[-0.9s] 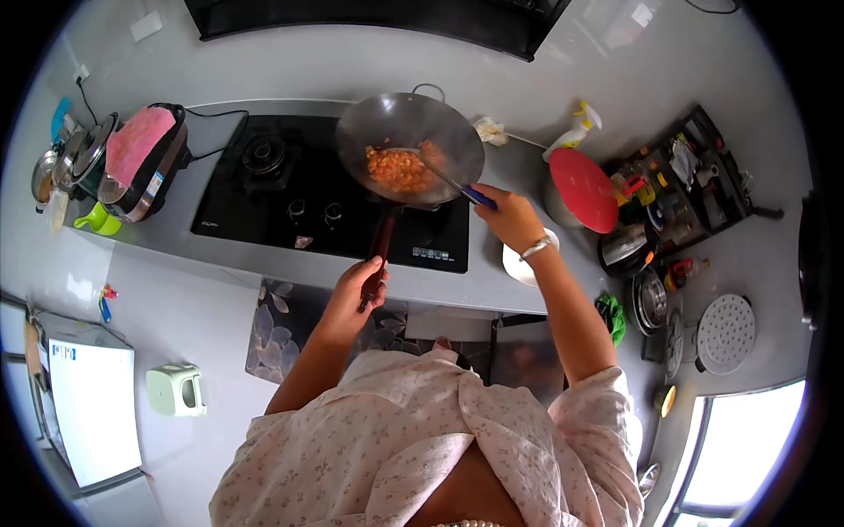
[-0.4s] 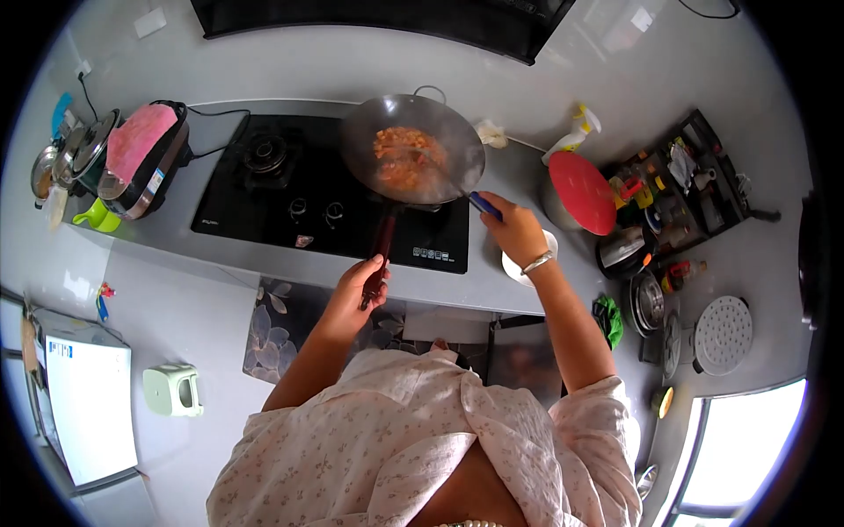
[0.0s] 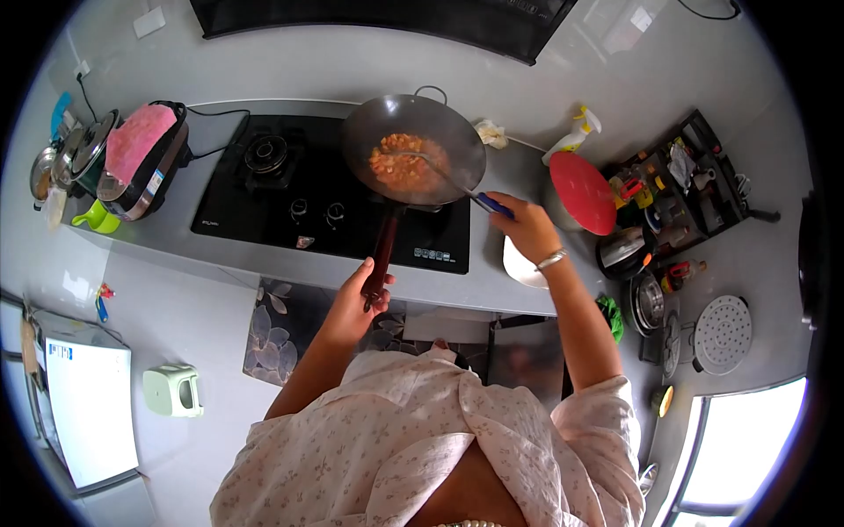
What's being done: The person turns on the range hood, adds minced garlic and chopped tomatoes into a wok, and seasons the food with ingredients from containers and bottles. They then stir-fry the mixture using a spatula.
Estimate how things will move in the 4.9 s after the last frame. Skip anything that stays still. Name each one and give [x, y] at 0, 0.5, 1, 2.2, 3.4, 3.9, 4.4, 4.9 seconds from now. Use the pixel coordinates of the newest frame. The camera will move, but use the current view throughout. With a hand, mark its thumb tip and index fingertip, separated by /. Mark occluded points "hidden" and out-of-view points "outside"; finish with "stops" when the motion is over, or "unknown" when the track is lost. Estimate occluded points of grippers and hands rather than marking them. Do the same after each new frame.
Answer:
metal spatula with blue handle: [459, 187] [475, 195] [489, 211] [454, 213] stops
left hand: [368, 261]/[387, 268] [351, 267]/[380, 278] [349, 273]/[375, 281] [462, 325]/[465, 320] [553, 340]/[550, 337] [511, 313]/[511, 310] [505, 305]/[506, 302] [509, 303]/[510, 302]
right hand: [496, 215]/[491, 195] [513, 231]/[508, 211] [534, 244]/[530, 222] [528, 305]/[538, 276] [561, 354]/[554, 348] [526, 341]/[519, 330] [516, 335]/[510, 325] [516, 335]/[511, 327]

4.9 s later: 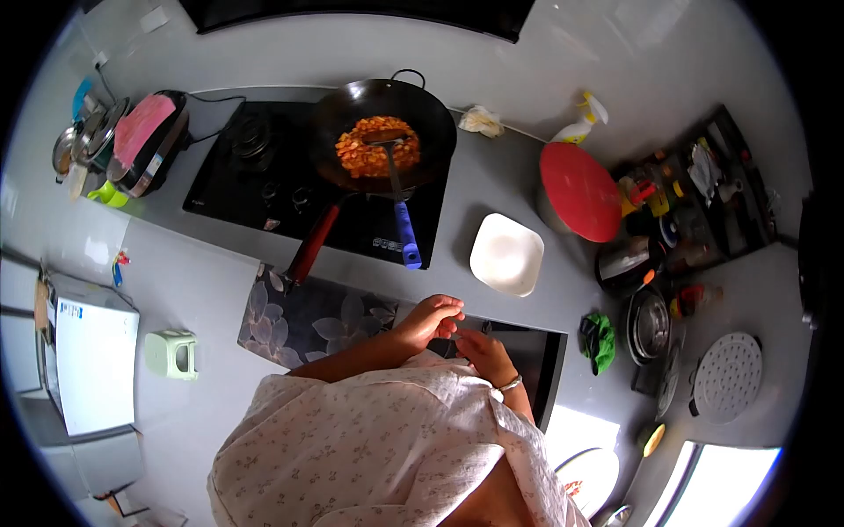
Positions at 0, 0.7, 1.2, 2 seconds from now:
left hand: [456, 308]/[461, 306] [489, 355]/[492, 355] [520, 453]/[522, 451] [400, 445]/[405, 441]
right hand: [460, 345]/[459, 335] [471, 381]/[473, 381] [504, 475]/[502, 471] [425, 468]/[425, 458]

